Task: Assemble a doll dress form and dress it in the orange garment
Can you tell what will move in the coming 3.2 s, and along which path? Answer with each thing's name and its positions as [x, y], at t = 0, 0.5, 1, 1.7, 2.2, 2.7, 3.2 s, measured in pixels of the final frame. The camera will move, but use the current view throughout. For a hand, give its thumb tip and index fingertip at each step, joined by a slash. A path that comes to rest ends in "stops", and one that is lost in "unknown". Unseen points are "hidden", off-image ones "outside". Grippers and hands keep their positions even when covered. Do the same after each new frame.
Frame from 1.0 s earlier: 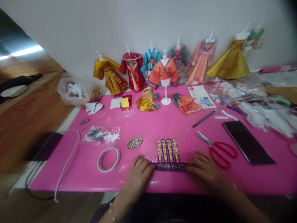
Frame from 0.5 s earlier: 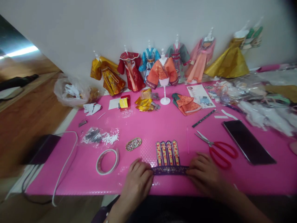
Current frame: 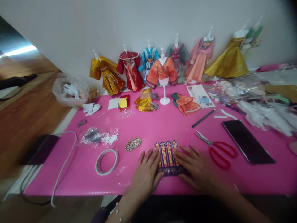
purple doll belt with patterned tabs: [168, 160] [169, 161] [168, 165] [169, 174] [170, 179] [156, 144] [147, 124]
left hand: [162, 171]/[162, 155] [155, 174]/[158, 167] [155, 191]/[157, 180] [153, 193]/[157, 193] [150, 198]/[153, 200] [142, 135]/[143, 137] [136, 116]/[135, 115]
right hand: [181, 171]/[173, 157] [191, 171]/[185, 169] [193, 186]/[185, 177] [192, 193]/[186, 192] [196, 193]/[193, 194] [161, 129]/[162, 128] [152, 113]/[153, 109]

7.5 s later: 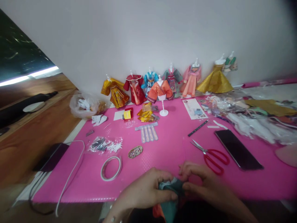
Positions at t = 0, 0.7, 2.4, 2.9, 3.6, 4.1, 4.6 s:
orange and green doll skirt: [168, 198] [182, 200] [180, 175] [181, 178] [181, 182] [174, 191] [168, 160]
left hand: [176, 198]/[176, 197] [171, 208]/[161, 205] [174, 173]/[170, 180] unknown
right hand: [182, 187]/[182, 186] [197, 186]/[199, 190] [183, 149]/[183, 153] [192, 145]/[188, 138] [182, 192]/[183, 185] [200, 190]/[193, 185] [197, 142]/[196, 145]

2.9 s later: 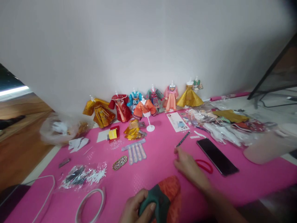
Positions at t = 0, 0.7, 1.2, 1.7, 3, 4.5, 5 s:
orange and green doll skirt: [172, 201] [173, 206] [167, 220] [156, 183] [159, 179] [158, 175] [159, 177]
right hand: [181, 159]/[176, 152] [175, 219]/[175, 210] [191, 211]/[185, 207] [182, 157]/[181, 160] [174, 190]/[170, 178] [170, 177]/[163, 169] [171, 186]/[162, 179]

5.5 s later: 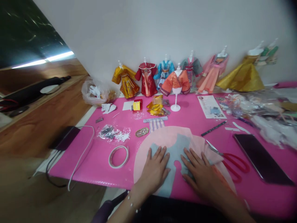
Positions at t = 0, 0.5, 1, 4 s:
roll of white tape: [119, 157] [119, 157] [118, 157] [160, 169]
red-handled scissors: [229, 162] [229, 162] [229, 162] [193, 193]
left hand: [171, 169]/[171, 155] [164, 168]/[165, 155] [125, 160]/[123, 164] [163, 165]/[164, 165]
right hand: [185, 172]/[179, 158] [184, 173]/[181, 159] [195, 173]/[190, 168] [191, 210]/[180, 196]

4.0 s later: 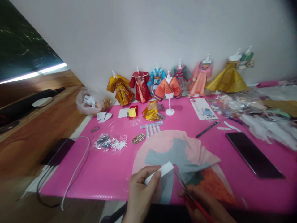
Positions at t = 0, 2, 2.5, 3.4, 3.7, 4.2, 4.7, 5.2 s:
roll of white tape: [157, 175] [157, 178] [117, 166] [114, 167] stops
red-handled scissors: [190, 197] hidden [199, 190] [196, 199] [206, 198] [239, 173] [231, 166] [232, 166]
small piece of white tape: hidden hidden [177, 168] [176, 184] [177, 184] [180, 182] [182, 181] [185, 186]
left hand: [160, 171]/[162, 171] [160, 174]/[164, 173] [121, 164]/[118, 162] [170, 179]/[170, 186] [172, 182]/[178, 184] [167, 175]/[171, 175] [177, 182]/[180, 186] [181, 187]/[183, 192]

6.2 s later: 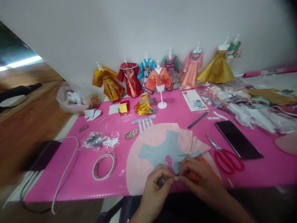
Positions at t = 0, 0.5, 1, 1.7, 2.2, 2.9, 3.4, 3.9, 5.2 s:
small piece of white tape: [176, 178] [169, 151] [167, 151] [168, 151] [166, 154] [166, 155] [166, 154] [167, 154] [167, 156]
left hand: [173, 178]/[173, 184] [167, 173]/[171, 165] [171, 175]/[173, 165] [164, 170]/[165, 159] [161, 170]/[164, 158] [163, 168]/[165, 158] [164, 167]/[166, 156] stops
right hand: [181, 176]/[184, 182] [173, 149]/[174, 153] [171, 148]/[171, 152] [172, 149]/[173, 153] [171, 151]/[170, 154] [170, 150]/[170, 154] [170, 150]/[171, 155] [170, 151]/[170, 154] [170, 152]/[170, 156]

